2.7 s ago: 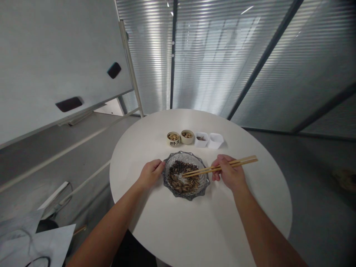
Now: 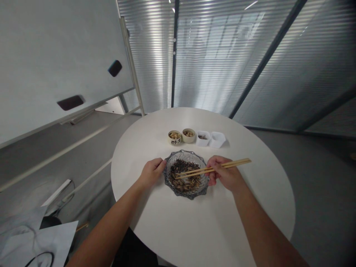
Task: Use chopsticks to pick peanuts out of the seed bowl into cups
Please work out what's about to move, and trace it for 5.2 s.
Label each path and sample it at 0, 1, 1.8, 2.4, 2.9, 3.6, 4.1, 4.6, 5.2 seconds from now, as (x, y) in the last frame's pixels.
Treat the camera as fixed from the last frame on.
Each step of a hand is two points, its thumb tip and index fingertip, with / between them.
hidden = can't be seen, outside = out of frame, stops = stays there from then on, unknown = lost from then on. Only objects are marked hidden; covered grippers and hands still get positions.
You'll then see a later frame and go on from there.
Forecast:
pair of wooden chopsticks: (214, 168) (233, 156) (240, 152) (217, 167) (212, 168) (211, 168) (238, 153) (239, 150) (236, 155)
right hand: (209, 161)/(208, 168) (237, 147)/(231, 155) (239, 143)/(236, 148) (209, 165)/(210, 165) (205, 165)/(206, 169) (207, 159)/(207, 169) (242, 143)/(237, 151) (239, 141)/(236, 147) (239, 148)/(233, 153)

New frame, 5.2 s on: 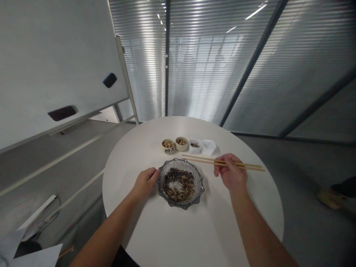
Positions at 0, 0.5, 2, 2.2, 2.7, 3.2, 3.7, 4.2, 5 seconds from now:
pair of wooden chopsticks: (223, 162) (222, 170) (219, 173) (218, 173) (226, 166) (232, 160) (231, 159) (220, 164) (208, 176)
right hand: (225, 156)/(221, 161) (218, 163)/(216, 170) (213, 165)/(211, 174) (213, 163)/(210, 174) (230, 154)/(227, 164) (240, 151)/(234, 160) (233, 150)/(228, 155) (218, 158)/(216, 163) (204, 164)/(204, 175)

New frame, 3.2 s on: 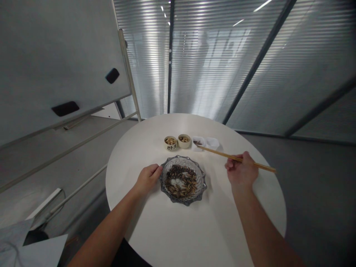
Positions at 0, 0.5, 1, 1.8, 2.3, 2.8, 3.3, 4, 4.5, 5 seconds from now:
pair of wooden chopsticks: (236, 158) (236, 157) (224, 162) (211, 173) (216, 169) (236, 158) (230, 156) (210, 175) (210, 176) (227, 160)
right hand: (245, 149)/(239, 158) (238, 148)/(232, 153) (223, 156)/(220, 160) (208, 162)/(207, 173) (218, 156)/(215, 168) (245, 150)/(232, 156) (230, 147)/(225, 152) (207, 167)/(206, 175) (206, 165)/(207, 175) (234, 151)/(230, 159)

